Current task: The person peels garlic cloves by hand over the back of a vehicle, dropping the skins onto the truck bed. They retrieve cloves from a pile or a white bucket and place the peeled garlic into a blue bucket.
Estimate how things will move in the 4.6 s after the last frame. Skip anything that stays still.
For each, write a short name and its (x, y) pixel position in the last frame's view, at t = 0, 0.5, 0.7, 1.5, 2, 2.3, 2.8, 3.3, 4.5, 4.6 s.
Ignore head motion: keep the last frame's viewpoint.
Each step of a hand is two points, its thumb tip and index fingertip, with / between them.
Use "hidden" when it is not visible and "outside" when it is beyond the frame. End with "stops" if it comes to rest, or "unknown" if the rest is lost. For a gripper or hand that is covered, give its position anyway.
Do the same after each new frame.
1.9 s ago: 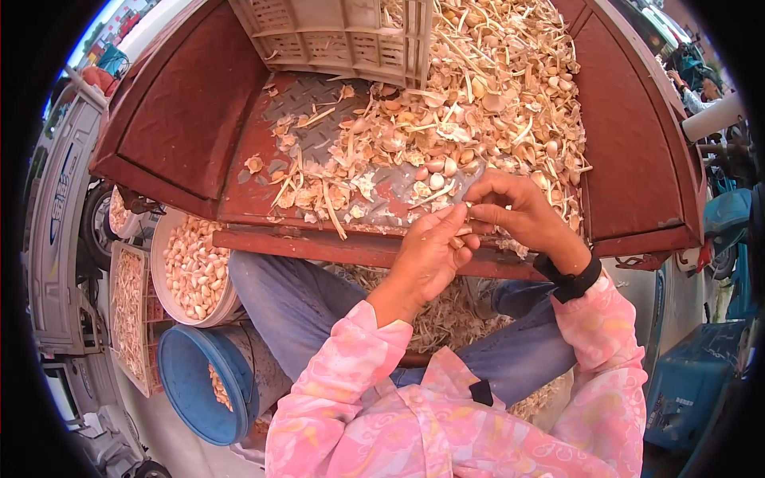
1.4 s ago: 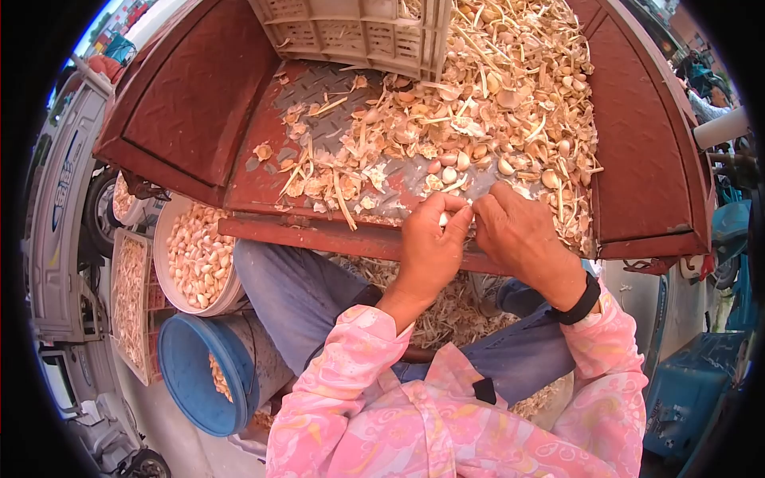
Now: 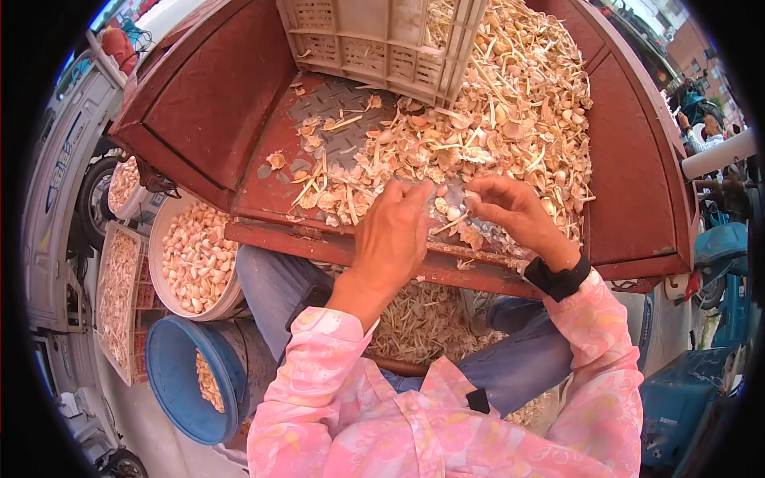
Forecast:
plump whitish garlic clove: (454, 213) (454, 213) (454, 213) (464, 211) (447, 241) (482, 240) hidden hidden (385, 241) (271, 244)
pink garlic clove: (441, 190) (437, 202) (436, 207) hidden hidden hidden hidden hidden hidden hidden
pink-skinned garlic clove: hidden hidden hidden hidden (487, 187) (487, 187) (487, 187) (487, 187) (487, 187) (483, 204)
left hand: (421, 215)/(425, 189) (433, 194)/(429, 181) (438, 202)/(442, 191) (179, 232)/(192, 223) (440, 241)/(443, 221) (468, 241)/(479, 228) (534, 474)/(568, 470) (542, 458)/(573, 449) (381, 207)/(402, 207) (259, 209)/(279, 201)
right hand: (474, 205)/(467, 193) (630, 436)/(630, 444) (632, 437)/(632, 446) (465, 214)/(468, 203) (453, 242)/(454, 239) (487, 182)/(485, 171) (492, 187)/(490, 183) (485, 184)/(483, 173) (486, 204)/(485, 194) (484, 213)/(482, 207)

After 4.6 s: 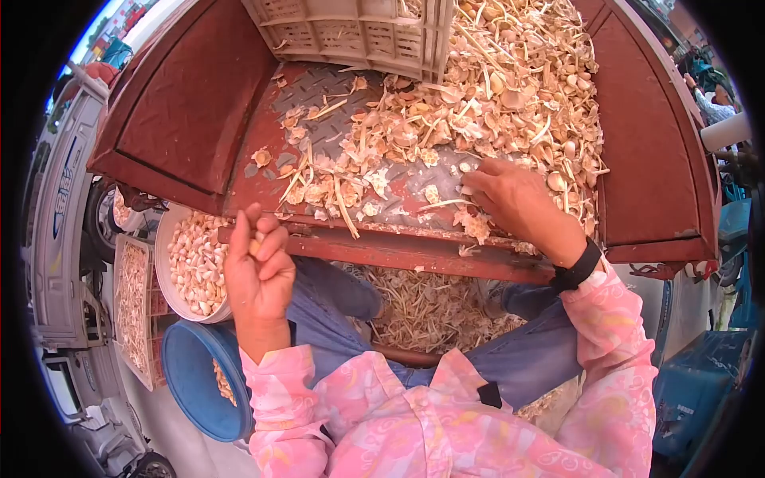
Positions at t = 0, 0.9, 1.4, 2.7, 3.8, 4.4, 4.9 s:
pink-skinned garlic clove: (467, 189) hidden hidden hidden (549, 171) hidden hidden
slender garlic clove: hidden hidden hidden (535, 163) (535, 163) (535, 163) (502, 201)
left hand: (237, 214)/(255, 204) (466, 211)/(469, 191) outside (448, 189)/(460, 167) (485, 196)/(491, 179) (467, 192)/(474, 189) (488, 202)/(492, 195)
right hand: (483, 193)/(480, 187) (529, 187)/(528, 179) (511, 194)/(508, 182) (647, 447)/(654, 446) (671, 403)/(669, 398) (536, 166)/(532, 162) (511, 209)/(513, 200)

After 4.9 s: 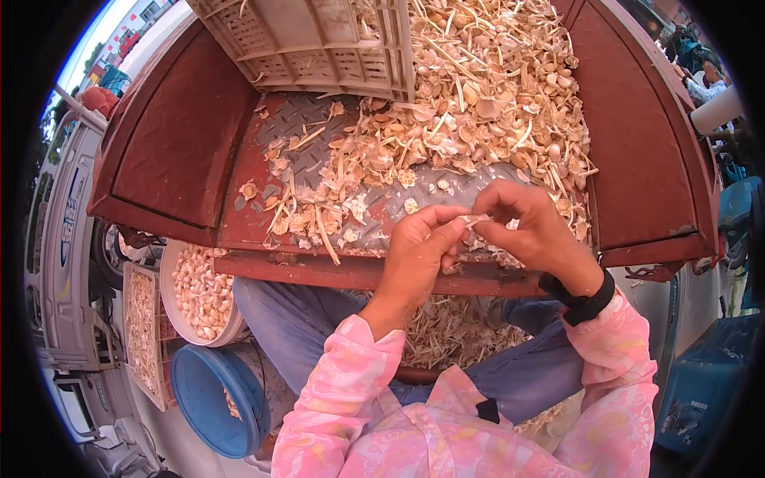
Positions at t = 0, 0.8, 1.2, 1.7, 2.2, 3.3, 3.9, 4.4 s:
slender garlic clove: (469, 221) (427, 257) hidden hidden hidden hidden hidden hidden
white garlic clove: hidden (484, 188) (564, 455) (558, 458) (551, 461) (486, 222) (531, 439) hidden
left hand: (460, 221)/(466, 213) (426, 228)/(445, 215) (186, 268)/(188, 259) (183, 313)/(183, 302) (201, 359)/(203, 349) (478, 230)/(486, 221) outside outside
right hand: (485, 226)/(485, 217) (489, 189)/(488, 182) (587, 444)/(575, 441) outside (548, 459)/(538, 442) (505, 227)/(508, 219) (545, 168)/(545, 142) (524, 184)/(519, 175)

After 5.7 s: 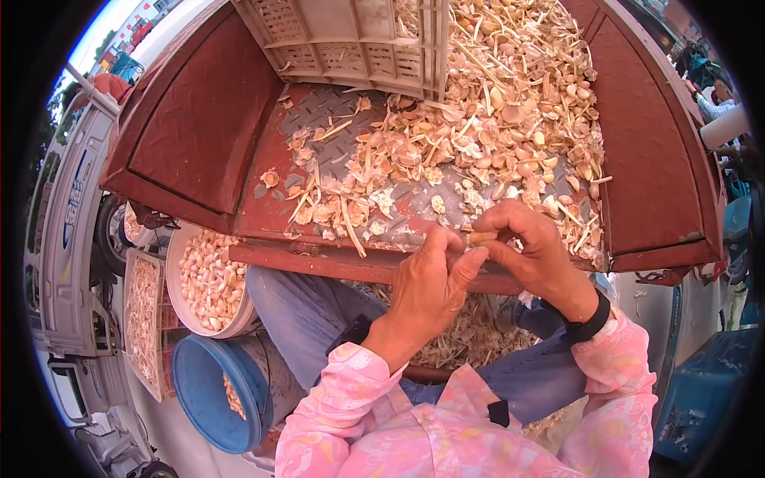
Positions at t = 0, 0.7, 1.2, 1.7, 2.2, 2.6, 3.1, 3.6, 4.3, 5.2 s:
tan garlic clove: (480, 237) (560, 308) (591, 301) (624, 293) hidden hidden hidden hidden hidden hidden
white-skinned garlic clove: hidden hidden hidden (497, 210) (459, 200) (547, 393) hidden hidden (463, 256) (485, 255)
left hand: (477, 249)/(457, 247) (497, 209)/(495, 204) (510, 196)/(506, 185) (485, 218)/(479, 208) (463, 212)/(459, 192) (519, 399)/(531, 393) outside outside (462, 271)/(453, 256) (478, 267)/(481, 261)
right hand: (483, 246)/(484, 229) (563, 319)/(570, 298) (671, 437)/(664, 450) (639, 272)/(619, 276) (514, 206)/(515, 194) (499, 206)/(493, 186) (480, 200)/(485, 186) (473, 209)/(475, 194) (501, 196)/(499, 183) (501, 259)/(503, 255)

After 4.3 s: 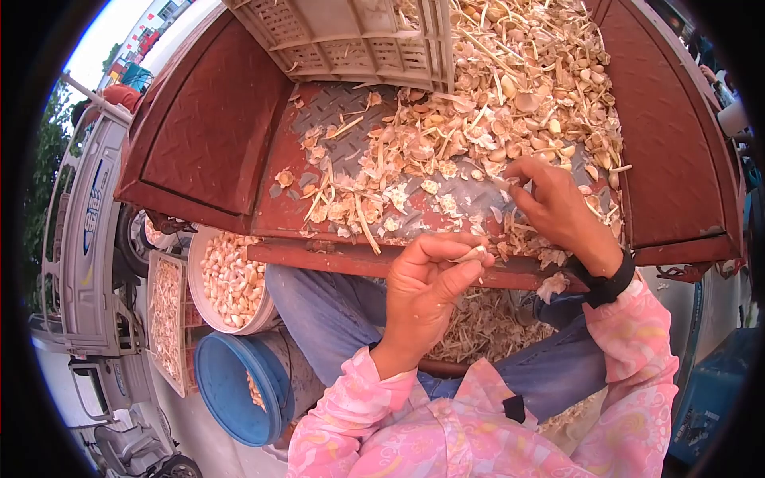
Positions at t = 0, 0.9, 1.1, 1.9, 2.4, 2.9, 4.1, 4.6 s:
white-skinned garlic clove: (473, 253) (498, 251) (499, 257) hidden hidden hidden hidden hidden
white-skinned garlic clove: hidden (503, 191) (503, 191) (488, 202) (491, 227) (486, 249) hidden hidden
brownish garlic clove: hidden hidden hidden hidden hidden hidden (509, 236) (526, 271)
left hand: (472, 270)/(463, 253) (491, 264)/(494, 257) (493, 268)/(491, 260) (488, 209)/(484, 198) (492, 235)/(495, 214) (475, 252)/(488, 233) (496, 247)/(497, 224) (519, 280)/(523, 264)
right hand: (515, 189)/(513, 175) (515, 255)/(517, 251) (524, 229)/(524, 230) (501, 205)/(511, 197) (502, 239)/(512, 230) (531, 231)/(544, 229) (518, 237)/(518, 231) (535, 283)/(544, 276)

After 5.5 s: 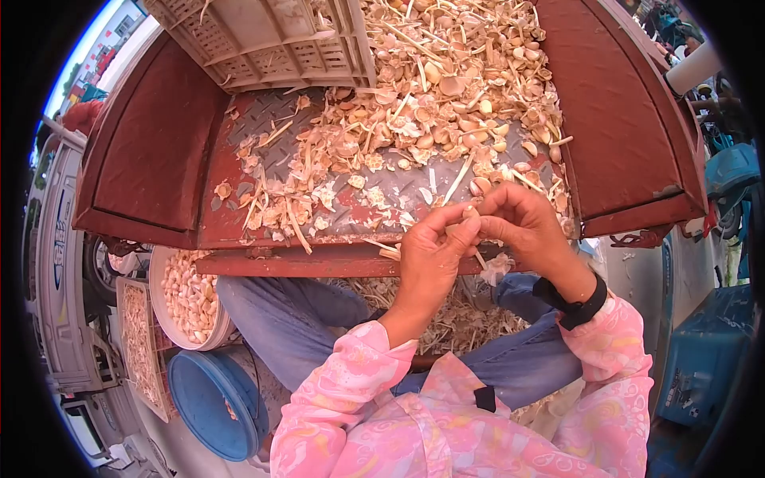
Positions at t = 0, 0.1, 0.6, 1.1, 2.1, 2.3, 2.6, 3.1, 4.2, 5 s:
brownish garlic clove: (470, 213) (463, 218) (461, 248) (439, 238) hidden hidden hidden hidden hidden hidden
cream garlic clove: hidden hidden hidden hidden hidden (502, 148) (502, 146) (427, 215) hidden (427, 228)
round yellowish garlic clove: hidden hidden hidden hidden hidden hidden hidden hidden (405, 189) (436, 212)
left hand: (474, 218)/(472, 205) (468, 222)/(468, 211) (462, 257)/(460, 245) (448, 257)/(441, 237) (319, 233)/(333, 218) (434, 231)/(448, 221) (432, 200)/(451, 198) (405, 186)/(431, 184) (395, 193)/(400, 180) (404, 181)/(439, 183)
right hand: (480, 222)/(479, 213) (476, 229)/(478, 219) (481, 251)/(483, 244) (489, 199)/(497, 202) (511, 131)/(514, 123) (508, 153)/(506, 144) (500, 154)/(498, 146) (480, 139)/(476, 127) (437, 188)/(443, 202) (447, 160)/(450, 154)

